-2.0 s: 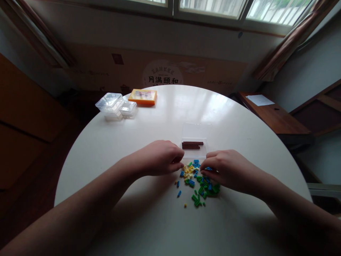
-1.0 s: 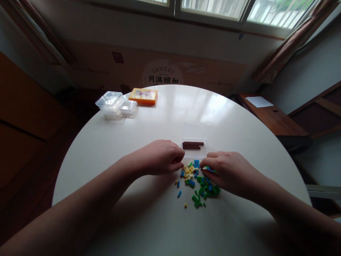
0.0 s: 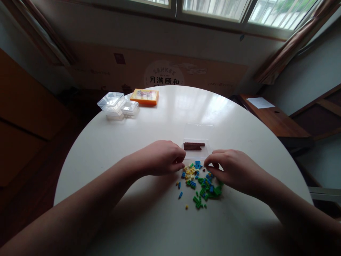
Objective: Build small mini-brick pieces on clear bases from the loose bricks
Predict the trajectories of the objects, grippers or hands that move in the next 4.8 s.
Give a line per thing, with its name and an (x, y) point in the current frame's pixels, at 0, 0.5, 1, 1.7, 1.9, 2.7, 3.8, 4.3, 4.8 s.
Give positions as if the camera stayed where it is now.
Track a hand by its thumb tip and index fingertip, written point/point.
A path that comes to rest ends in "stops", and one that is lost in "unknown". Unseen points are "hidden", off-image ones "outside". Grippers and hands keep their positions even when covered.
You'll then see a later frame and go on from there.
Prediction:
tiny brown brick: (204, 170) (204, 170) (203, 169) (204, 162) (205, 146) (201, 148) stops
left hand: (181, 166)/(173, 166) (181, 166)/(173, 166) (181, 166)/(173, 166) (182, 164)/(174, 165) (183, 162)/(176, 163) (184, 161)/(177, 162) (184, 160)/(185, 159) stops
right hand: (210, 169)/(204, 170) (205, 170)/(205, 174) (209, 171)/(204, 174) (207, 163)/(203, 164) (208, 149)/(205, 150) (208, 151)/(203, 152) (207, 148)/(201, 149) (207, 149)/(201, 148) (206, 152)/(201, 152)

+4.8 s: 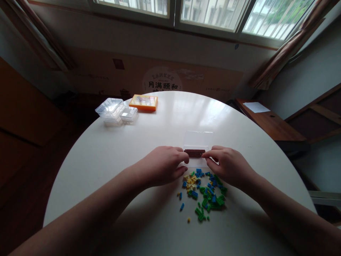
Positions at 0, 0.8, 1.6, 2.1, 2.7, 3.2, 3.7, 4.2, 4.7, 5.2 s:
left hand: (185, 169)/(186, 168) (184, 169)/(186, 169) (184, 169)/(186, 169) (185, 169)/(186, 169) (184, 169)/(186, 168) (184, 168)/(186, 169) (184, 168)/(187, 167) (182, 165)/(177, 165) (181, 163)/(175, 164) (181, 163)/(175, 164)
right hand: (208, 159)/(202, 159) (209, 158)/(203, 158) (208, 157)/(202, 157) (207, 156)/(202, 156) (207, 160)/(201, 161) (208, 160)/(201, 162) (210, 160)/(203, 160) (205, 188)/(198, 188) stops

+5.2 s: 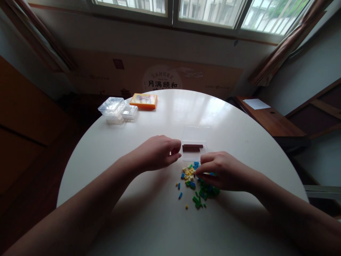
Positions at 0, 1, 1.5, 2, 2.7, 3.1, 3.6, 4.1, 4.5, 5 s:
tiny brown brick: hidden (195, 176) (195, 175) (201, 148) stops
right hand: (201, 178)/(196, 178) (200, 176)/(196, 176) (199, 177)/(197, 179) (204, 150)/(202, 152) (206, 152)/(201, 153) (206, 151)/(200, 152) (205, 150)/(199, 150) (205, 150)/(201, 150) (205, 152)/(200, 153) (212, 141)/(207, 141)

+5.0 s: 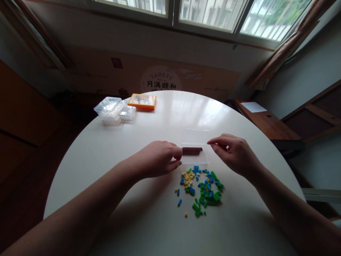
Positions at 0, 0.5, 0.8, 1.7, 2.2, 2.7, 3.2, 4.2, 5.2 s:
clear hinged case with brown bricks: (193, 152) (193, 152) (194, 150) (193, 150) (192, 146) (192, 147) (191, 146) (196, 139) (210, 123)
left hand: (178, 163)/(174, 165) (183, 158)/(182, 127) (188, 165)/(185, 124) (185, 160)/(189, 144) (185, 157)/(186, 136) (185, 155)/(188, 139) (184, 153)/(187, 145) (174, 133)/(173, 124) (172, 134)/(174, 130)
right hand: (213, 146)/(207, 145) (215, 139)/(211, 123) (215, 140)/(207, 126) (209, 150)/(205, 147) (207, 146)/(205, 129) (208, 148)/(203, 143) (204, 156)/(201, 153) (207, 144)/(204, 142) (220, 127)/(220, 116)

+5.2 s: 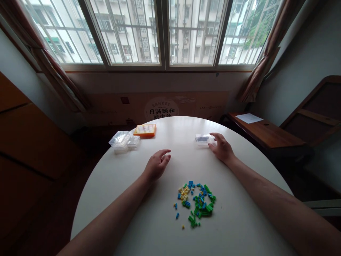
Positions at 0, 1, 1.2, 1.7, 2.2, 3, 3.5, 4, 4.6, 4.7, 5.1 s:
small clear box with latch lid: (134, 142) (134, 142) (134, 142) (134, 142) (134, 142) (136, 143) (154, 147) (188, 165) (190, 158) (190, 156) (190, 155)
left hand: (169, 155)/(171, 152) (178, 161)/(174, 160) (178, 160)/(172, 161) (172, 163)/(172, 163) (170, 162)/(171, 162) (141, 148)/(137, 145) (156, 150)/(153, 146) (187, 171)/(190, 160) (187, 165)/(187, 152) (183, 161)/(184, 151) (184, 160)/(188, 154)
right hand: (211, 143)/(210, 134) (210, 150)/(209, 138) (213, 150)/(208, 140) (216, 159)/(212, 159) (212, 165)/(210, 165) (210, 162)/(205, 163) (205, 160)/(199, 159) (190, 174)/(187, 161) (192, 171)/(190, 154) (194, 168)/(191, 152) (197, 164)/(198, 155)

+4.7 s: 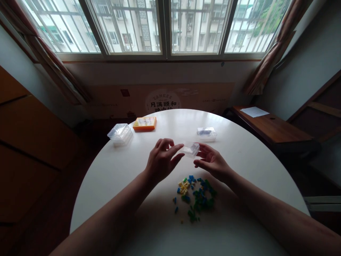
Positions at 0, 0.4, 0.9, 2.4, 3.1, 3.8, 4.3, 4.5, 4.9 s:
small clear box with latch lid: (190, 150) (191, 149) (189, 154) (185, 159) (188, 157) stops
left hand: (183, 155)/(184, 145) (184, 155)/(189, 148) (188, 165)/(187, 149) (176, 149)/(175, 145) (184, 161)/(184, 151) (182, 158)/(183, 150) (178, 181)/(180, 184) (179, 184)/(180, 186) (184, 177)/(183, 179)
right hand: (195, 163)/(192, 146) (198, 158)/(199, 150) (195, 159)/(200, 154) (192, 172)/(187, 148) (193, 165)/(189, 151) (195, 159)/(192, 150) (198, 157)/(195, 155) (198, 156)/(195, 155) (197, 159)/(193, 158)

